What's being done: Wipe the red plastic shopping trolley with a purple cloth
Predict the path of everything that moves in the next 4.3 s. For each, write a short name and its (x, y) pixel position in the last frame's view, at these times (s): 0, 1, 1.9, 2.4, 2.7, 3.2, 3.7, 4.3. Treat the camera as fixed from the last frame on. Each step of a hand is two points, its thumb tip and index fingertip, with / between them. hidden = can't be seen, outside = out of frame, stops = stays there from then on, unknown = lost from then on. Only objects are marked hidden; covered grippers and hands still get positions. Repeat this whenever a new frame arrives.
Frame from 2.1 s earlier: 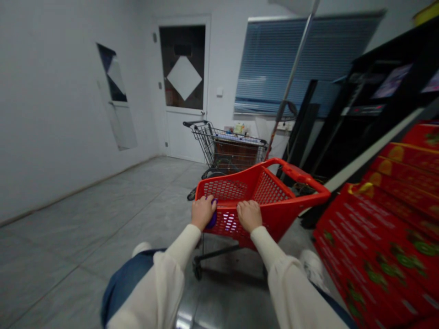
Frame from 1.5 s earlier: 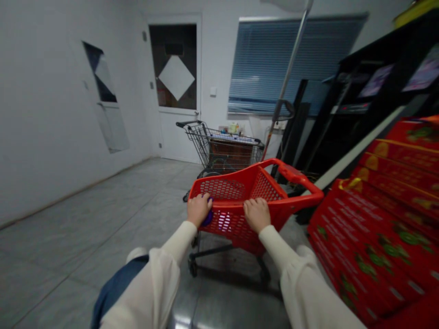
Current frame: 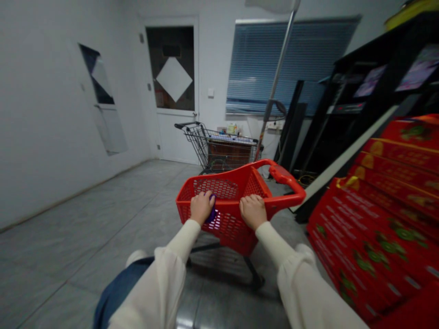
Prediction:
purple cloth: (211, 212) (221, 210) (231, 210) (241, 209) stops
left hand: (216, 197)/(213, 197) (225, 195)/(221, 196) (236, 195)/(234, 194) (244, 197)/(244, 194) (247, 197)/(247, 195) (253, 195)/(252, 194) (249, 190)/(248, 191) (246, 190)/(246, 189)
right hand: (241, 201)/(242, 206) (257, 197)/(256, 197) (257, 200)/(257, 192) (265, 199)/(263, 191) (269, 197)/(265, 193) (276, 196)/(270, 188) (268, 197)/(264, 184) (259, 193)/(254, 183)

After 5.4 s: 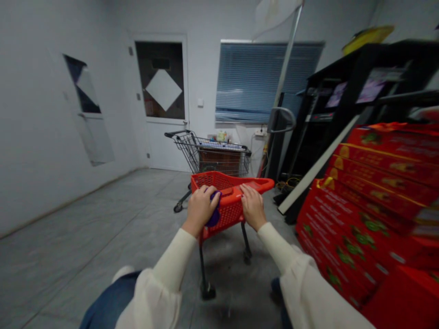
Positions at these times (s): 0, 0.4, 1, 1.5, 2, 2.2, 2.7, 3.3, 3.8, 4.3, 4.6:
purple cloth: (213, 211) (210, 206) (202, 201) (199, 201) (200, 197) (204, 198) (217, 200) (214, 202) (210, 198) (205, 203) (209, 206)
left hand: (220, 194)/(218, 194) (223, 195)/(220, 195) (210, 189)/(207, 189) (205, 185)/(202, 184) (206, 183)/(203, 183) (215, 184)/(212, 184) (226, 187)/(223, 187) (222, 187)/(220, 186) (219, 186)/(217, 185) (221, 187)/(218, 187) (218, 190)/(216, 190)
right hand: (242, 196)/(237, 186) (241, 194)/(235, 186) (235, 193)/(232, 185) (231, 193)/(228, 186) (235, 194)/(231, 186) (232, 195)/(229, 186) (236, 198)/(232, 189) (242, 198)/(237, 190) (236, 199)/(231, 190) (228, 206)/(230, 189) (237, 206)/(238, 191)

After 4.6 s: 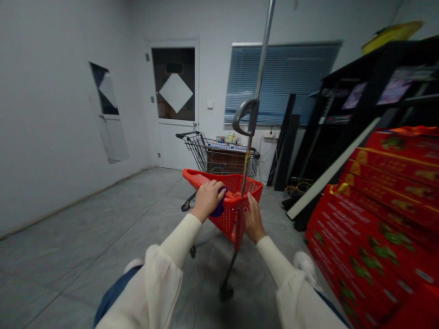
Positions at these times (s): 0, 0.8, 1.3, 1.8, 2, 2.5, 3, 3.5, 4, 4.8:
red plastic shopping trolley: (229, 203) (227, 201) (226, 203) (220, 203) stops
purple cloth: (217, 206) (197, 198) (198, 202) (186, 193) (187, 209) (185, 211) (183, 201) (184, 203) (196, 206) (195, 207)
left hand: (227, 191)/(225, 190) (204, 189)/(202, 186) (202, 210)/(210, 205) (191, 203)/(191, 195) (194, 210)/(196, 202) (197, 209)/(200, 201) (203, 193)/(207, 188) (209, 192)/(208, 191) (218, 199)/(216, 199) (216, 196)/(214, 197)
right hand: (245, 208)/(246, 193) (227, 200)/(223, 192) (218, 202)/(212, 194) (207, 205)/(200, 195) (205, 206)/(196, 195) (212, 205)/(207, 195) (218, 208)/(217, 198) (228, 213)/(228, 203) (231, 209)/(228, 204) (232, 210)/(231, 208)

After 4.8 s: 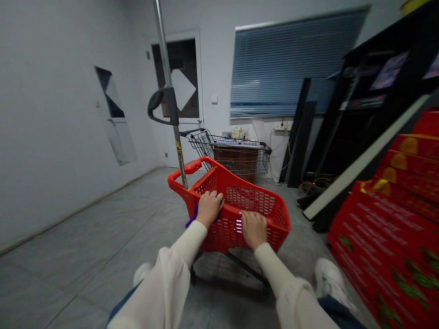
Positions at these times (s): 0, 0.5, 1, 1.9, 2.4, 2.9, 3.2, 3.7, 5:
red plastic shopping trolley: (232, 208) (230, 206) (227, 205) (227, 203) (226, 202) (228, 201) (228, 200) (229, 201) (240, 199)
purple cloth: (200, 213) (205, 214) (212, 220) (232, 227) (226, 226) (223, 228) (226, 235) (221, 237) (221, 233)
left hand: (224, 200)/(221, 200) (230, 203)/(227, 202) (236, 207)/(233, 207) (238, 214)/(237, 211) (234, 211)/(233, 208) (234, 217)/(232, 215) (236, 222)/(235, 219) (231, 223)/(230, 220) (228, 219)/(226, 218)
right hand: (243, 215)/(241, 212) (257, 220)/(254, 217) (248, 221)/(247, 217) (248, 227)/(244, 227) (246, 231)/(246, 236) (245, 228)/(244, 229) (245, 228)/(244, 229) (240, 231)/(241, 233) (240, 229)/(240, 233)

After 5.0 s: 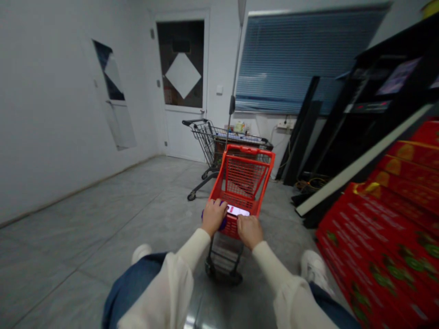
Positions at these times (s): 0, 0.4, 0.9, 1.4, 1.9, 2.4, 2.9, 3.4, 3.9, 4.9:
red plastic shopping trolley: (241, 191) (242, 192) (241, 193) (242, 193) (243, 195) (246, 194) (250, 195) (255, 198) (260, 201) (258, 206)
purple cloth: (220, 221) (217, 223) (215, 219) (212, 220) (210, 222) (217, 228) (209, 222) (205, 219) (208, 216) (226, 214)
left hand: (228, 209)/(226, 208) (224, 209)/(223, 207) (220, 205)/(219, 203) (218, 207)/(217, 205) (217, 208)/(217, 206) (221, 211)/(221, 209) (221, 206)/(219, 206) (227, 205)/(224, 205) (227, 202)/(225, 202) (232, 199)/(229, 197)
right hand: (239, 218)/(238, 222) (238, 217)/(235, 215) (237, 218)/(236, 222) (237, 213)/(233, 208) (233, 213)/(231, 206) (234, 207)/(235, 209) (236, 204)/(236, 205) (239, 204)/(240, 206) (249, 204)/(249, 207) (249, 204)/(249, 208)

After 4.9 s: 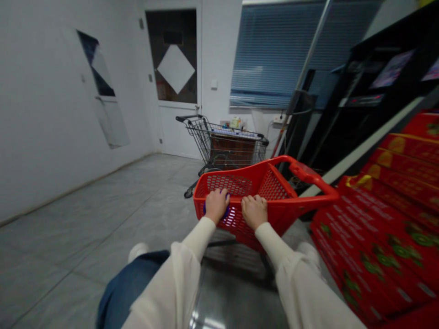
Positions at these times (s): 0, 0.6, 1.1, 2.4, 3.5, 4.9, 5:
red plastic shopping trolley: (252, 202) (249, 203) (250, 203) (249, 203) (248, 197) (259, 195) (261, 196)
purple cloth: (221, 210) (224, 209) (230, 209) (242, 207) (253, 213) (231, 195) (233, 196)
left hand: (227, 195)/(224, 194) (228, 195)/(226, 193) (234, 194)/(232, 192) (246, 194)/(244, 193) (260, 217)/(259, 207) (234, 199)/(231, 193) (234, 198)/(231, 193)
right hand: (244, 200)/(244, 204) (241, 202)/(241, 199) (252, 203)/(252, 197) (278, 201)/(276, 201) (270, 199)/(265, 195) (241, 201)/(243, 187) (239, 201)/(242, 188)

